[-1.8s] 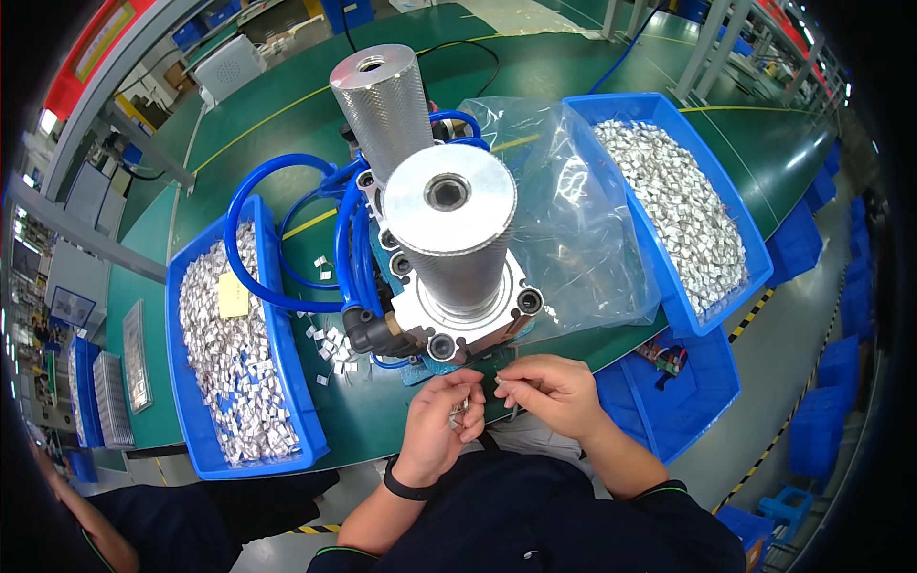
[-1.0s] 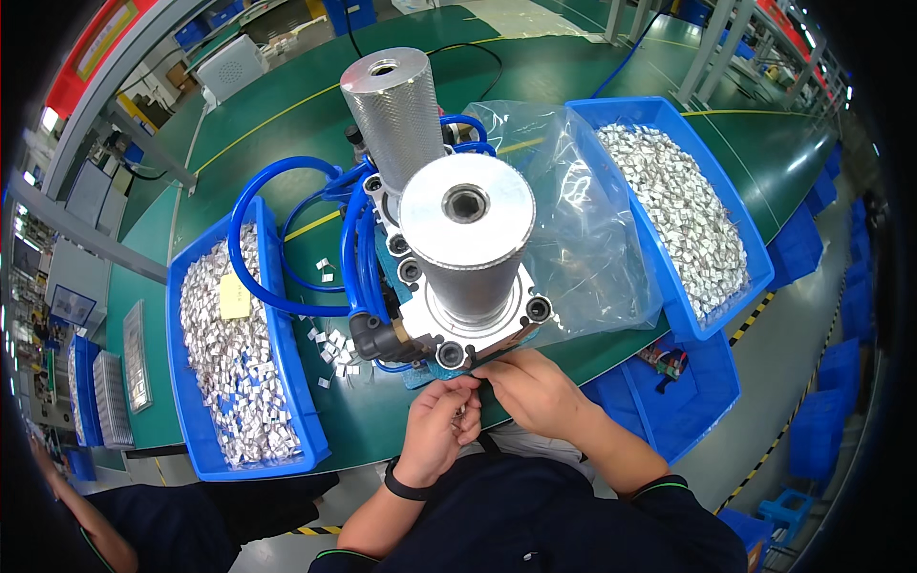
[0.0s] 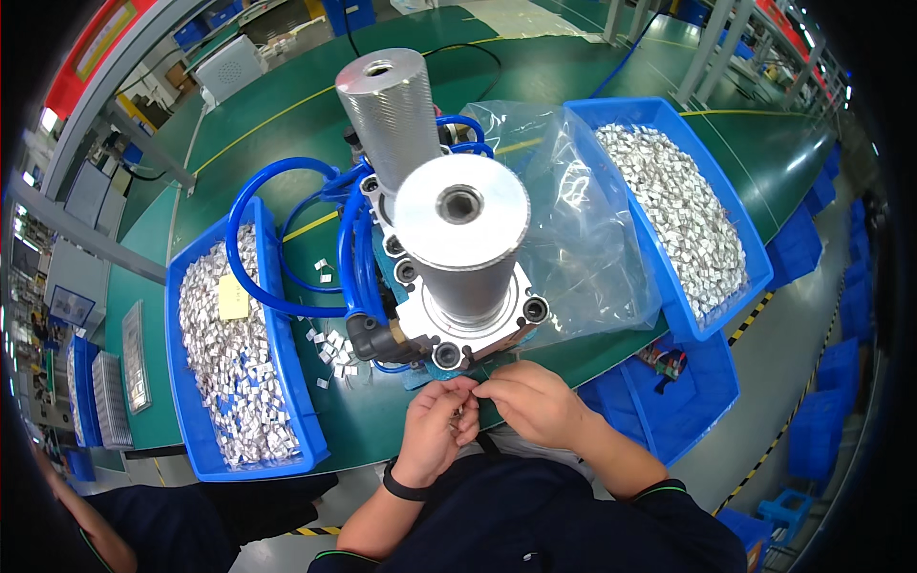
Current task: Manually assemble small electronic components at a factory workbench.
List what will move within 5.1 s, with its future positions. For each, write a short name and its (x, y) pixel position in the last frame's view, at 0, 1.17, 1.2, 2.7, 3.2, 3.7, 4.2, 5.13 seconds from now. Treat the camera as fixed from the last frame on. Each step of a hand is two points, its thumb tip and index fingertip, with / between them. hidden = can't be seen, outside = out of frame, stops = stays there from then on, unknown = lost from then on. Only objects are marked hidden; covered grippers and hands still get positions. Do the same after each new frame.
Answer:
left hand: (459, 393)/(469, 385) (482, 379)/(476, 368) (476, 380)/(469, 369) (459, 384)/(468, 404) unknown
right hand: (501, 401)/(484, 387) (522, 388)/(530, 378) (509, 384)/(518, 376) (497, 384)/(490, 375) (496, 378)/(488, 366) (505, 399)/(498, 390) (536, 416)/(530, 390) (498, 405)/(494, 391)

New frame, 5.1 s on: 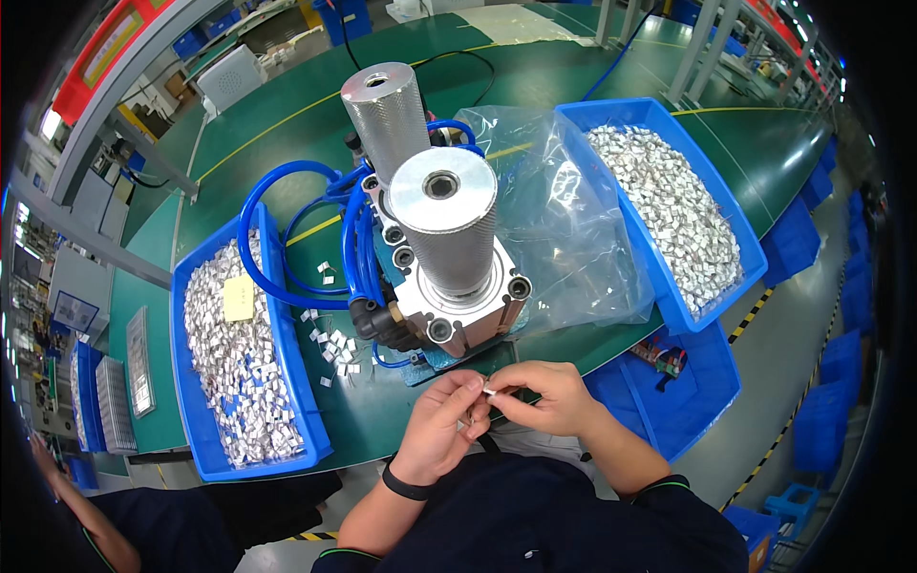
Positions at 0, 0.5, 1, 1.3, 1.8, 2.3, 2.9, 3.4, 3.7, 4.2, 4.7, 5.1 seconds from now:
white component with wire leads: (489, 391) (494, 373) (486, 364) (486, 363) (511, 399) hidden hidden hidden hidden hidden hidden hidden
white component with wire leads: hidden hidden hidden hidden hidden (473, 395) (500, 377) (504, 386) (507, 391) (503, 378) (501, 382) (500, 385)
left hand: (472, 381)/(481, 382) (467, 379)/(473, 379) (458, 381)/(463, 383) (458, 381)/(464, 382) (452, 376)/(466, 379) (450, 374)/(481, 365) (483, 385)/(495, 371) (483, 379)/(492, 364) (483, 379)/(495, 375) (462, 376)/(481, 374) (462, 382)/(477, 382) (462, 381)/(477, 382)
right hand: (496, 399)/(493, 386) (504, 383)/(498, 370) (499, 367)/(492, 359) (499, 370)/(493, 357) (524, 401)/(518, 393) (498, 406)/(491, 384) (509, 390)/(509, 378) (515, 387)/(513, 376) (517, 396)/(509, 384) (515, 389)/(513, 378) (505, 372)/(503, 361) (506, 372)/(503, 361)

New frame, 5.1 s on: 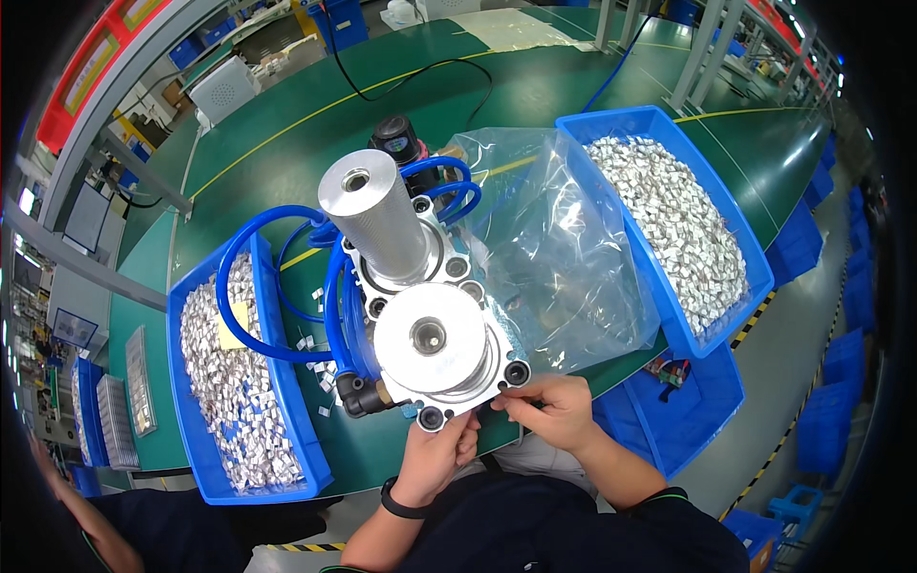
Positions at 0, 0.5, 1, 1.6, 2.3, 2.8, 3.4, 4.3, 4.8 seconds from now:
white component with wire leads: (500, 417) (498, 420) (593, 433) hidden hidden hidden hidden hidden hidden
white component with wire leads: hidden hidden hidden hidden hidden hidden hidden (474, 448) (485, 432)
left hand: (462, 410)/(477, 410) (478, 413)/(492, 407) (475, 415)/(492, 410) (465, 404)/(497, 396) (477, 405)/(496, 401) (460, 414)/(479, 418) (461, 412)/(477, 416) (466, 411)/(492, 415) (459, 401)/(492, 398)
right hand: (506, 402)/(504, 391) (509, 428)/(506, 418) (599, 442)/(598, 427) (516, 437)/(510, 425) (508, 426)/(506, 415) (503, 406)/(500, 396) (504, 405)/(501, 397) (656, 373)/(666, 346) (497, 447)/(490, 431)

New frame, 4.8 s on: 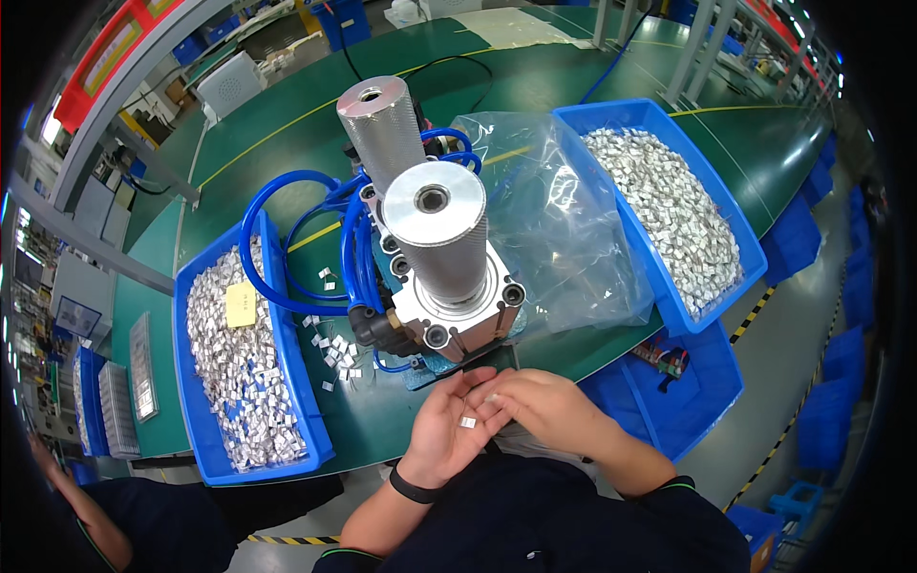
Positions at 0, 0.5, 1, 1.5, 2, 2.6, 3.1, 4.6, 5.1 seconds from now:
white component with wire leads: (485, 404) (496, 386) hidden hidden hidden (631, 373) hidden hidden hidden
left hand: (460, 374)/(492, 370) (481, 379)/(491, 380) (476, 385)/(490, 380) (465, 386)/(477, 383) (463, 385)/(476, 382) (481, 399)/(497, 393) (452, 373)/(489, 376) (463, 389)/(475, 390) (464, 391)/(477, 391)
right hand: (496, 417)/(490, 401) (506, 399)/(504, 384) (512, 382)/(507, 368) (509, 372)/(503, 360) (507, 372)/(503, 360) (634, 385)/(635, 380) (474, 442)/(468, 430) (498, 371)/(490, 364) (498, 371)/(490, 364)

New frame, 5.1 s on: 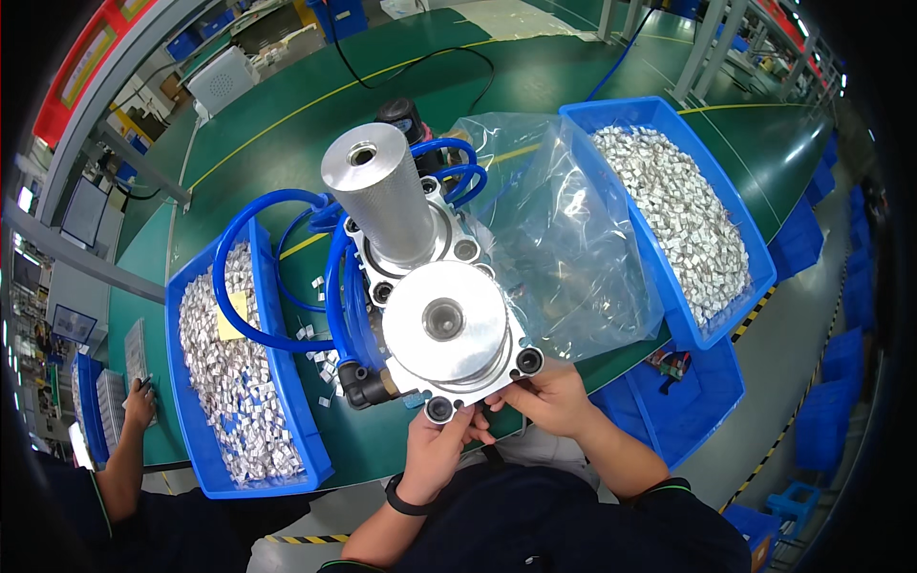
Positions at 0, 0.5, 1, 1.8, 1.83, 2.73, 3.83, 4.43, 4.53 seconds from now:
large handful of white components: hidden hidden hidden hidden hidden hidden (203, 408) (215, 428) (219, 439)
left hand: (465, 406)/(477, 406) (471, 431)/(480, 418) (375, 375)/(344, 353) (367, 439)/(352, 421) (345, 448)/(331, 430) (308, 441)/(278, 401) (197, 383)/(197, 382) (189, 403)/(199, 410) (195, 412)/(201, 418)
right hand: (500, 388)/(491, 381) (504, 436)/(493, 430) (626, 374)/(634, 340) (457, 464)/(449, 448) (454, 464)/(446, 448) (415, 448)/(409, 441) (418, 450)/(413, 444) (348, 483)/(339, 475) (357, 482)/(348, 475)

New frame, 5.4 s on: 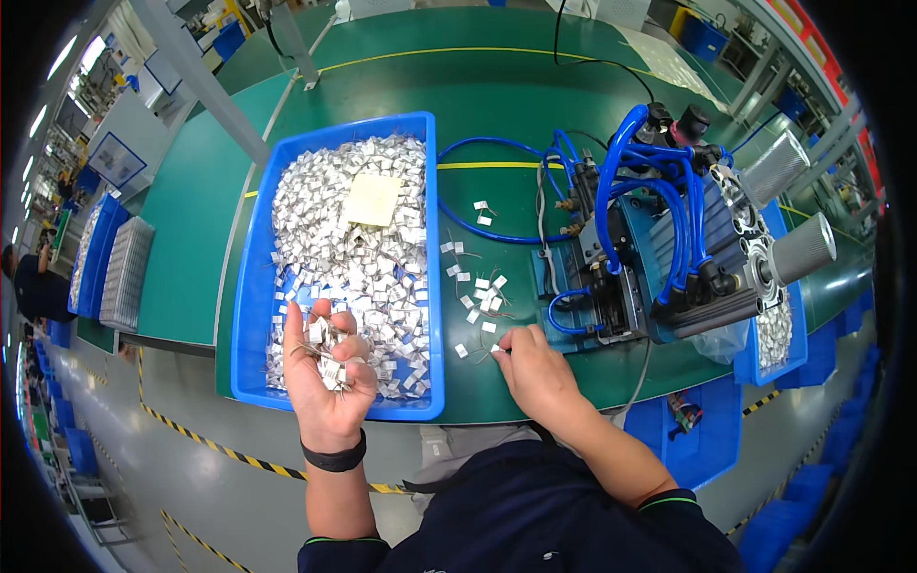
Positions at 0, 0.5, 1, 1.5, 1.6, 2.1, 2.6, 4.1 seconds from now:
large handful of white components: (328, 355) (336, 364) (544, 426) (601, 397) (596, 388) (587, 392) (589, 394) (596, 398)
left hand: (291, 310)/(313, 308) (302, 321)/(321, 323) (574, 419)/(577, 417) (629, 402)/(625, 395) (627, 393)/(622, 389) (614, 392)/(609, 397) (619, 395)/(616, 401) (610, 360)/(609, 375)
right hand: (500, 354)/(512, 346) (504, 360)/(516, 345) (593, 425)/(595, 393) (637, 390)/(631, 382) (640, 381)/(632, 379) (636, 400)/(632, 392) (653, 382)/(658, 370) (633, 369)/(630, 357)

